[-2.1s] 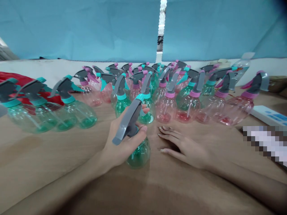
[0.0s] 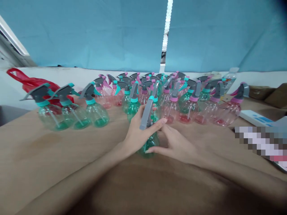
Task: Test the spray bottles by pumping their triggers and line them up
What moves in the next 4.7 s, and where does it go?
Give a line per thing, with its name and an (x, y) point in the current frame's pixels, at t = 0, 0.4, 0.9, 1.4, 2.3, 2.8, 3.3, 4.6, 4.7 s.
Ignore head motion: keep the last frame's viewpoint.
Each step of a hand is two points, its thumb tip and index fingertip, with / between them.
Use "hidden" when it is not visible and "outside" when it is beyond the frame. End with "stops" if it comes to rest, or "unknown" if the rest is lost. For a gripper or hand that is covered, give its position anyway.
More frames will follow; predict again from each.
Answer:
green spray bottle with grey trigger head: (148, 131) (123, 139) (104, 132) (113, 115) (114, 108) stops
green spray bottle with grey trigger head: (134, 105) (134, 105) (134, 105) (134, 105) (134, 107) (137, 108) (137, 110) (150, 131) (150, 132)
left hand: (164, 120)/(156, 109) (138, 125)/(130, 110) (102, 137)/(95, 116) (89, 131)/(92, 122) (97, 132)/(102, 127) (98, 131)/(102, 127) (101, 132)/(104, 129) (158, 121)/(162, 107) (158, 122)/(162, 108)
right hand: (148, 151)/(149, 125) (121, 160)/(125, 131) (98, 143)/(109, 125) (104, 121)/(119, 111) (113, 121)/(124, 110) (133, 114)/(142, 103) (129, 114)/(140, 109) (170, 157)/(165, 135) (169, 157)/(164, 135)

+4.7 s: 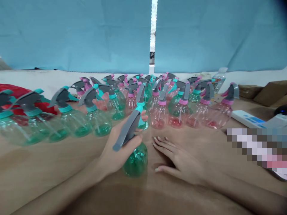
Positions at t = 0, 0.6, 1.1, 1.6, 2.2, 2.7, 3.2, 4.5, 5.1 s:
left hand: (142, 133)/(146, 116) (140, 137)/(147, 126) (139, 135)/(144, 121) (138, 133)/(142, 116) (139, 133)/(143, 117) (138, 133)/(142, 117) (140, 133)/(144, 118) (139, 133)/(143, 118) (138, 135)/(143, 122)

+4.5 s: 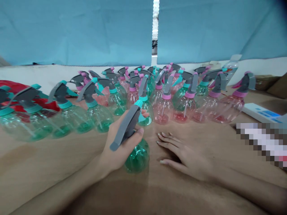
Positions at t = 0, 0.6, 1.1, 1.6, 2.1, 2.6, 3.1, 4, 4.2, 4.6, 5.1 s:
left hand: (142, 129)/(146, 113) (140, 132)/(146, 117) (138, 132)/(142, 126) (141, 129)/(145, 113) (141, 128)/(146, 113) (142, 129)/(146, 112) (142, 128)/(146, 113) (138, 132)/(142, 128) (140, 129)/(145, 117) (141, 128)/(144, 111) (141, 127)/(146, 113)

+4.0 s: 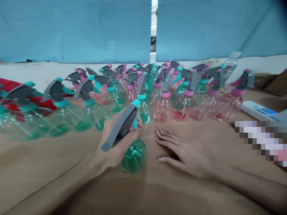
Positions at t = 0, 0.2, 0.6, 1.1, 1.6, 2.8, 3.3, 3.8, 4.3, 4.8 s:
left hand: (136, 130)/(140, 126) (138, 127)/(143, 115) (139, 126)/(143, 109) (139, 125)/(144, 111) (140, 126)/(144, 109) (139, 129)/(144, 115) (137, 128)/(145, 115) (139, 130)/(142, 123) (140, 125)/(141, 110) (141, 125)/(143, 110)

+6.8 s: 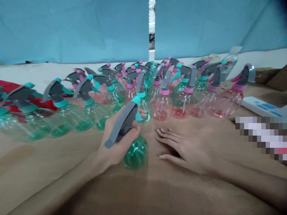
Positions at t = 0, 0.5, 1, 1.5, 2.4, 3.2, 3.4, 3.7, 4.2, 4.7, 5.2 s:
green spray bottle with grey trigger head: (131, 137) (132, 137) (133, 136) (134, 141) (119, 118) (119, 109) (117, 107) stops
left hand: (139, 125)/(144, 111) (140, 126)/(144, 111) (139, 122)/(143, 108) (141, 127)/(143, 115) (103, 146)/(103, 138) (105, 149)/(107, 140) (105, 149)/(108, 140) (106, 148)/(108, 140) (104, 147)/(106, 141) (105, 148)/(107, 144) (107, 145)/(107, 140)
right hand: (163, 159)/(156, 137) (163, 159)/(156, 137) (164, 156)/(156, 138) (141, 170)/(142, 134) (111, 128)/(123, 107) (114, 117)/(124, 97) (119, 118)/(124, 94) (148, 114)/(150, 107) (138, 110)/(147, 97) (135, 111)/(148, 103) (135, 113)/(146, 101)

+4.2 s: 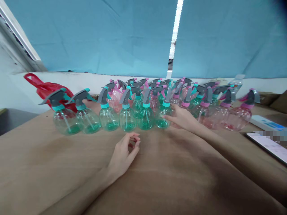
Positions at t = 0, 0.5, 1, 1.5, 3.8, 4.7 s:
green spray bottle with grey trigger head: (165, 110) (165, 110) (164, 112) (167, 117) (179, 134) (179, 133)
left hand: (138, 142)/(139, 138) (138, 143)/(139, 140) (139, 141)/(138, 137) (143, 139)/(141, 135) (181, 126)/(180, 122) (184, 126)/(182, 120)
right hand: (163, 115)/(169, 105) (160, 116)/(168, 110) (160, 117)/(168, 109) (163, 123)/(171, 112) (185, 157)/(177, 138) (187, 154)/(177, 137)

